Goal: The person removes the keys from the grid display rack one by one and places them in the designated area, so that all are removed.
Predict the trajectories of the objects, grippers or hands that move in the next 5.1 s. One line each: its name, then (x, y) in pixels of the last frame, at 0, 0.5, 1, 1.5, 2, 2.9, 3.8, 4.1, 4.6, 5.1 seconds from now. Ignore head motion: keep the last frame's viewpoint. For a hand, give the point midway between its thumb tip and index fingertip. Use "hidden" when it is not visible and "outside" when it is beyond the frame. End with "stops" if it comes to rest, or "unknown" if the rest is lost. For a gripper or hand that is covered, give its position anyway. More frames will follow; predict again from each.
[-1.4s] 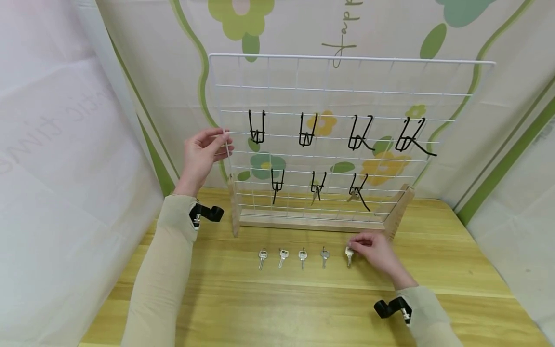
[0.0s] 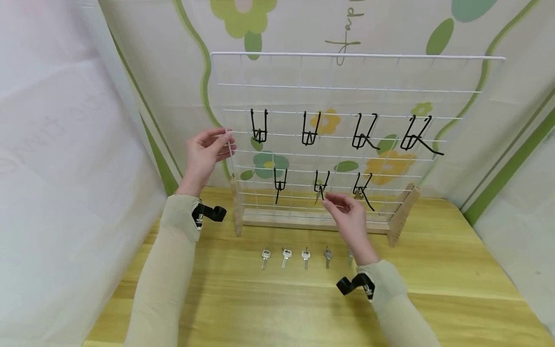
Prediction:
silver key: (318, 192) (318, 192) (321, 205) (325, 214) (344, 238) (374, 256) stops
right hand: (327, 198) (324, 191) (326, 201) (329, 209) (348, 231) (373, 248) (376, 220) (370, 197) (365, 193) (369, 194)

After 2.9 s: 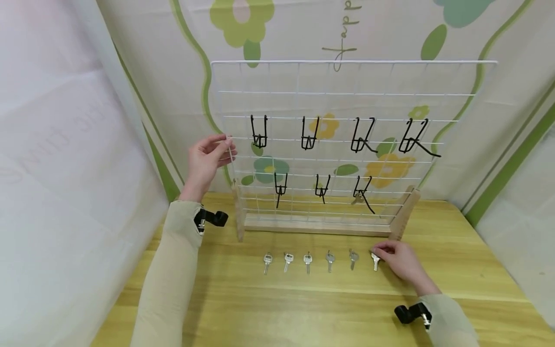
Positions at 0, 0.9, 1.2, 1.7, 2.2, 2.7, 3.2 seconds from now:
silver key: (357, 199) (357, 199) (357, 199) (358, 199) (362, 201) (379, 221) (403, 245)
right hand: (375, 252) (376, 223) (370, 200) (364, 196) (369, 197) (389, 215) (407, 237)

